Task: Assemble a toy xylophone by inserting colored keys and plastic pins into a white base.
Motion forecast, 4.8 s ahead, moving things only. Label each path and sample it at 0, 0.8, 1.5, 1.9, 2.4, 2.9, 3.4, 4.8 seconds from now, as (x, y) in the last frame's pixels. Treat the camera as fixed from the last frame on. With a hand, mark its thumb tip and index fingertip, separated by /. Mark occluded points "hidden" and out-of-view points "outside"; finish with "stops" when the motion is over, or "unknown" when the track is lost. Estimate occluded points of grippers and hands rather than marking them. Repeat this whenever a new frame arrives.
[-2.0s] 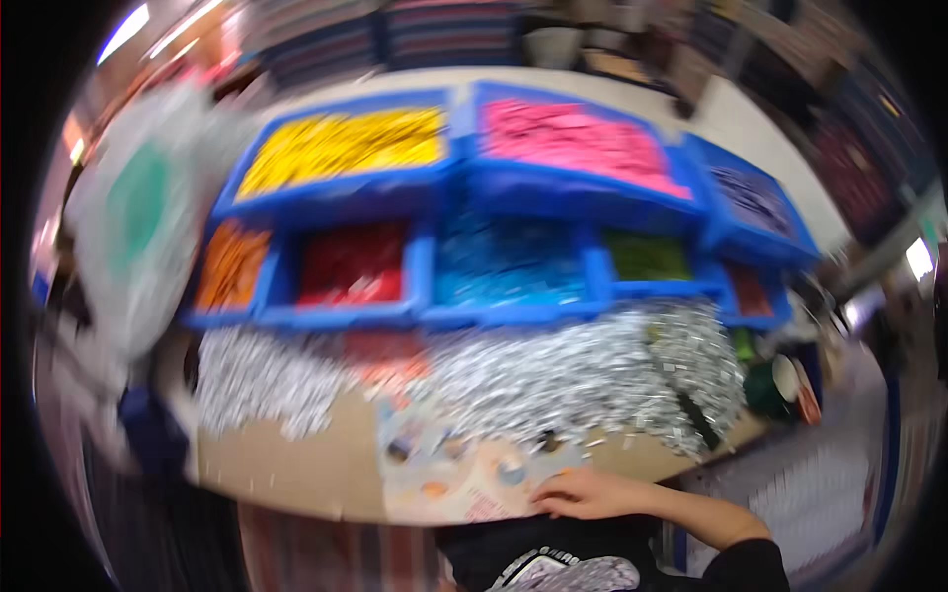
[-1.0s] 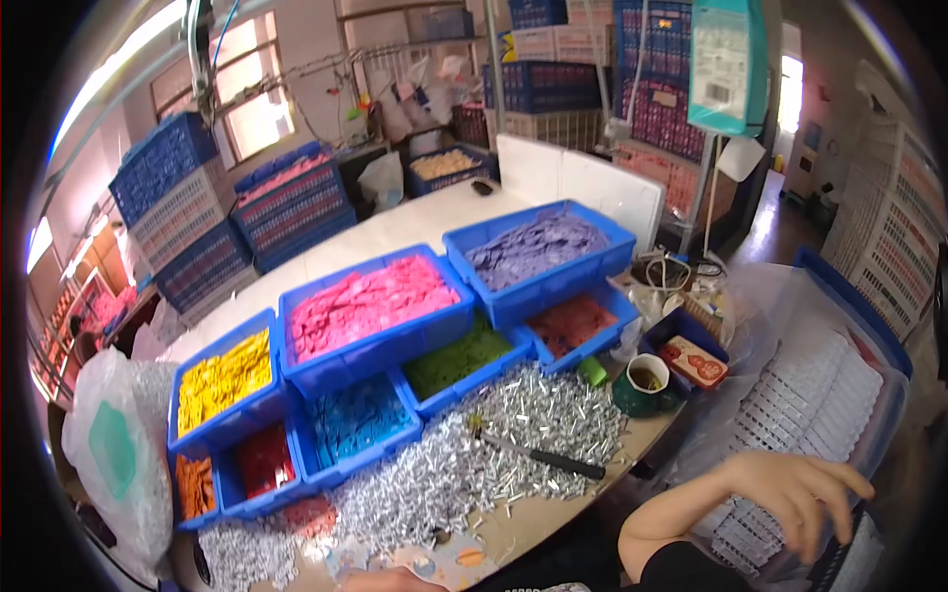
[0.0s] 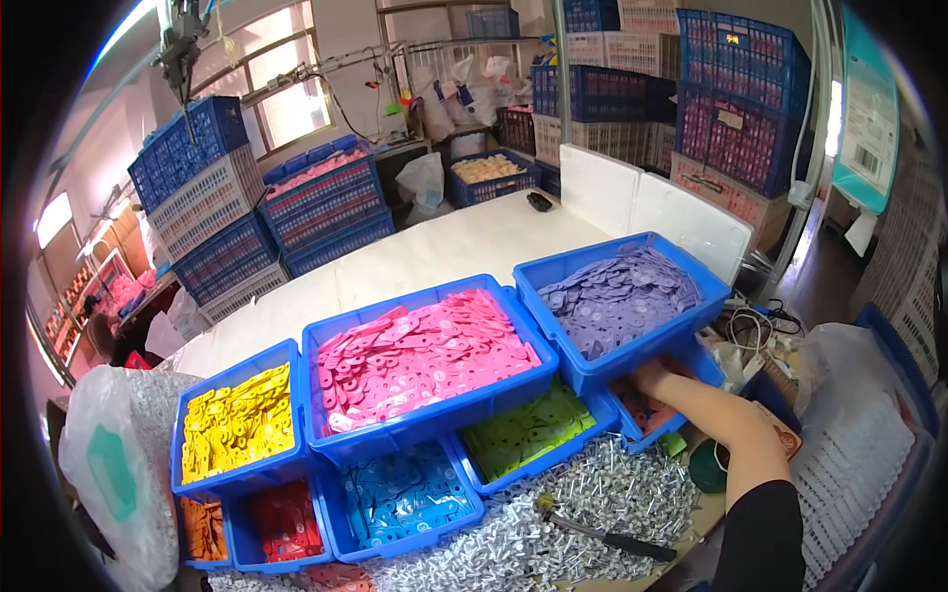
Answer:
handful of salmon xylophone keys: hidden hidden hidden (637, 399) (655, 399) (562, 512) outside outside
right hand: (611, 369)/(611, 359) (625, 377)/(620, 372) (620, 369)/(615, 365) (636, 388)/(623, 385) (670, 387)/(646, 389) (602, 487)/(556, 478) (381, 589)/outside outside

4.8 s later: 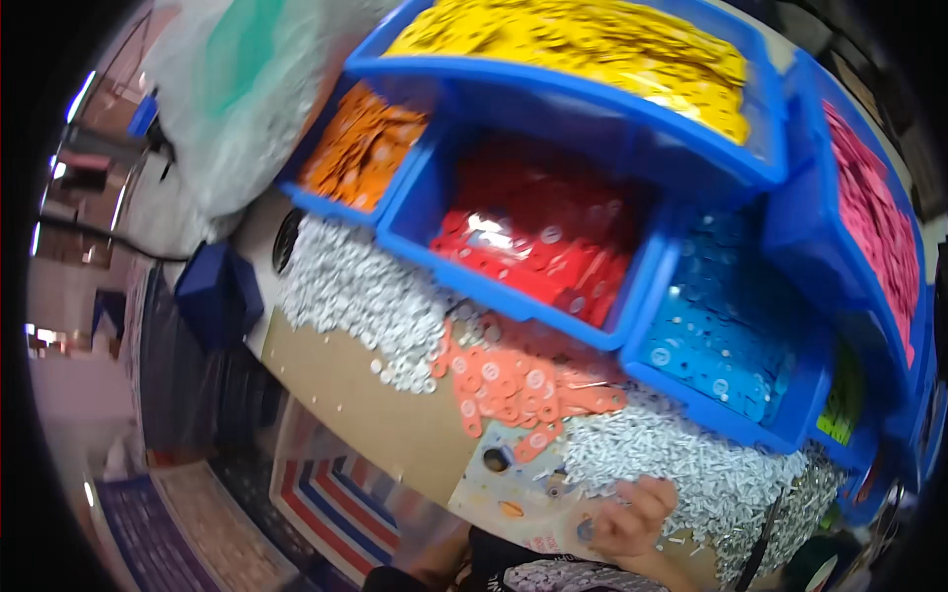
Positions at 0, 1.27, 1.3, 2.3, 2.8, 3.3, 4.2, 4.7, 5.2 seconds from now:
pile of white plastic washers: (364, 300) (364, 300) (364, 300) (338, 295) (375, 292) (360, 293) (336, 354) stops
left hand: (472, 439)/(467, 425) (467, 484)/(470, 472) (470, 475)/(473, 463) (431, 310)/(428, 290) (411, 270)/(394, 243) (461, 303)/(449, 276) (555, 445)/(576, 431) (612, 485)/(629, 481) unknown
right hand: (593, 511)/(593, 510) (573, 525)/(573, 518) (571, 519)/(571, 512) (558, 479)/(551, 472) (582, 507)/(576, 503) (531, 482)/(511, 470) (767, 551)/(782, 544) (795, 573)/(789, 572) outside

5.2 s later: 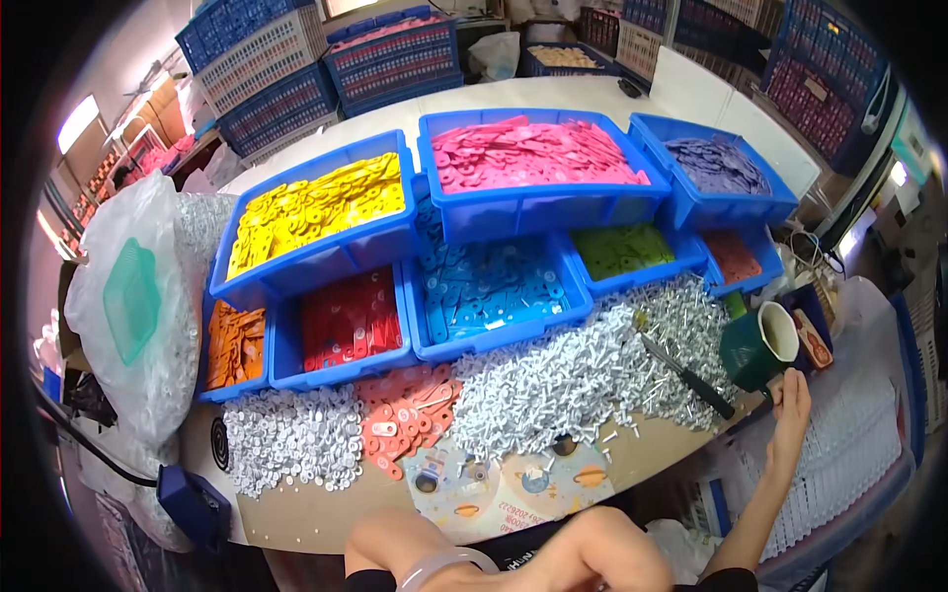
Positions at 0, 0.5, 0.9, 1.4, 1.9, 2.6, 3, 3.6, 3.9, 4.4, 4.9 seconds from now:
dark green mug: (758, 346) (580, 441) (466, 528) (431, 522) (423, 511) (432, 512) (459, 524) (479, 556) (506, 581) (628, 457) (796, 356)
left hand: outside outside outside outside outside/(331, 585) (361, 588)/(337, 569) (373, 589)/(343, 565) outside/(358, 568) outside/(362, 568) (400, 557)/(380, 537) (412, 458)/(413, 461)
right hand: (795, 373)/(784, 389) (705, 453)/(677, 436) outside/(612, 524) outside/(626, 576) outside/(645, 586) outside/(653, 585) outside/(665, 584) outside/(678, 591) outside (654, 494)/(673, 457) (798, 381)/(796, 386)

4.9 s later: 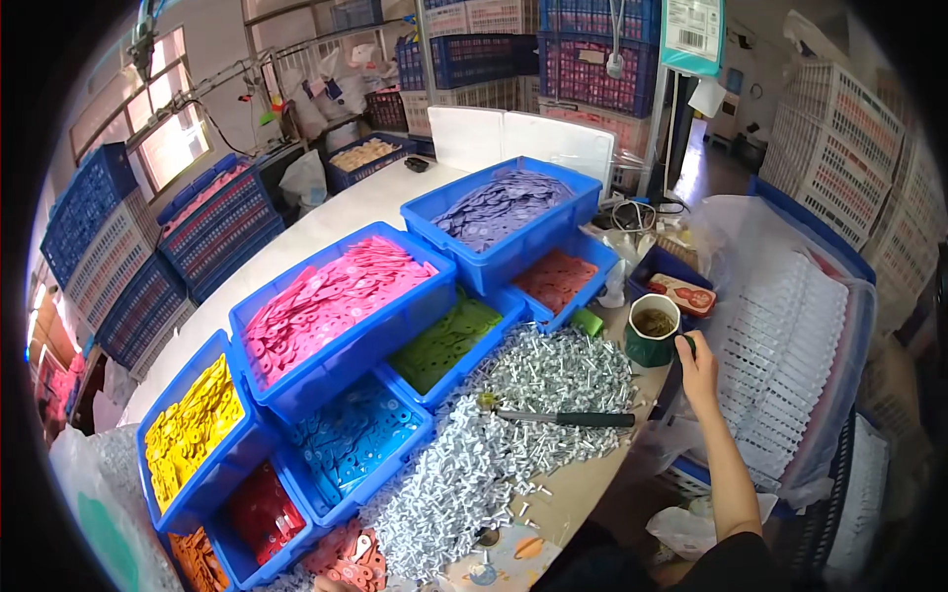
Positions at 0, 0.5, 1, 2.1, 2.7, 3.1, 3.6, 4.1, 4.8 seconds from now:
dark green mug: (652, 330) (645, 321) (634, 315) stops
white xylophone base: hidden hidden hidden hidden hidden hidden hidden (787, 370) (374, 186)
stack of white xylophone bases: hidden hidden hidden hidden hidden (758, 367) (756, 365) (788, 392) (406, 237)
left hand: outside (369, 590)/(385, 589) (409, 590)/outside (501, 565)/(504, 563) (506, 561)/(509, 562) (490, 561)/(493, 558) (488, 562)/(490, 560) (466, 569)/(466, 566) (441, 586)/(444, 579)
right hand: (677, 339)/(680, 342) (666, 330)/(664, 332) (695, 492)/(701, 471) (680, 494)/(682, 492) (725, 429)/(735, 409) (735, 399)/(738, 358) (741, 400)/(739, 369) (777, 413)/(808, 390) (410, 221)/(378, 207)

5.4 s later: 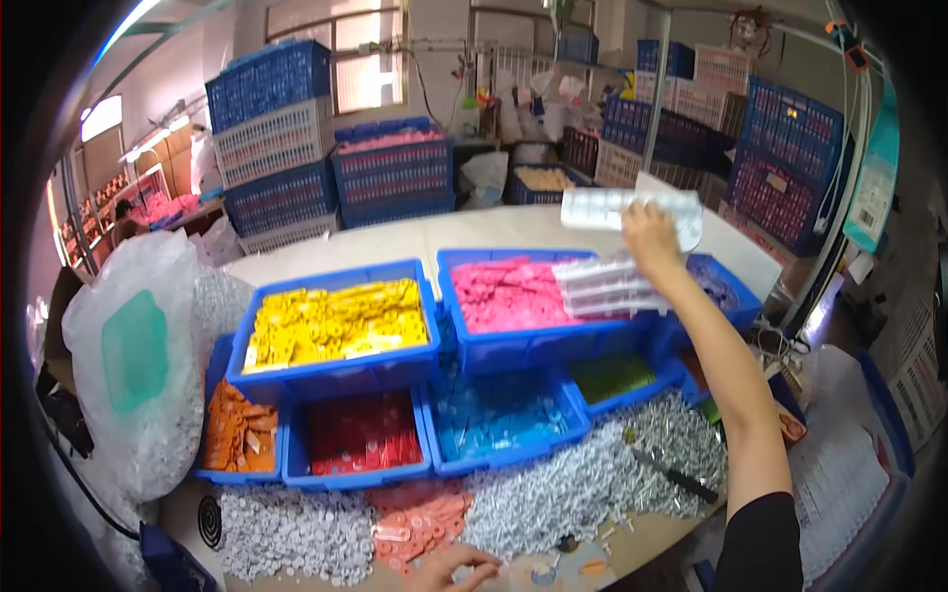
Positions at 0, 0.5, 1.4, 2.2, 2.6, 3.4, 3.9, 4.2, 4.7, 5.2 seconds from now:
white xylophone base: (631, 215) (531, 579) outside (566, 554) stops
blue bin of pink keys: (548, 306) (548, 306) (548, 306) (548, 306) (548, 306) (534, 316) (529, 311) (539, 304) stops
blue bin of green keys: (615, 380) (615, 380) (607, 386) (597, 386) (589, 392) (600, 396) (598, 383) (602, 376) stops
left hand: (489, 570)/(492, 563) outside/(463, 581) (448, 578)/(447, 565) (593, 405)/(588, 389) (576, 392)/(562, 371) (579, 385)/(576, 364) (582, 394)/(586, 380) (527, 370)/(526, 327) (536, 337)/(523, 329) (521, 328)/(506, 321)
right hand: (626, 239)/(623, 218) outside/(525, 586) (576, 400)/(563, 366) (607, 393)/(602, 377) (611, 385)/(607, 381) (601, 352)/(608, 337) (600, 340)/(611, 319) (602, 340)/(617, 318) (606, 336)/(622, 317) (602, 328)/(611, 311)

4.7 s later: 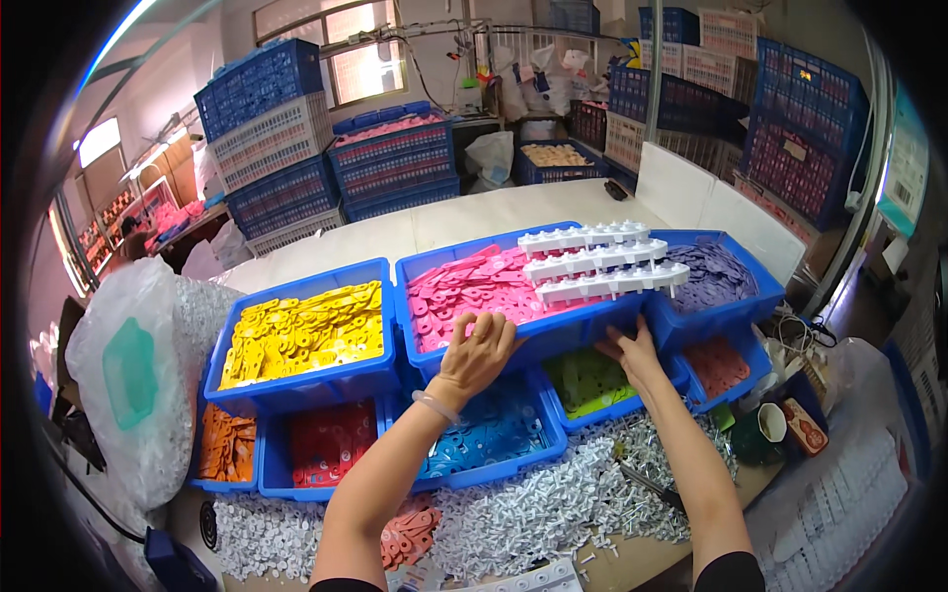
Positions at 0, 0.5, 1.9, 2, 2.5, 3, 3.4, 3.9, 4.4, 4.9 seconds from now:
white xylophone base: (526, 580) (526, 580) outside outside outside outside outside stops
small white plastic pin: hidden hidden hidden hidden hidden hidden (610, 546) (635, 531) (637, 534) (535, 579)
left hand: (519, 335)/(501, 328) (504, 325)/(484, 318) outside outside outside outside outside (574, 574)/(585, 562) (616, 531)/(616, 525) (449, 590)/(444, 575)
right hand: (608, 328)/(628, 305) (602, 320)/(615, 299) outside/(593, 563) outside/(579, 573) outside outside/(517, 581) (606, 570)/(610, 562) (638, 536)/(640, 529) (641, 539)/(643, 533) outside/(542, 585)

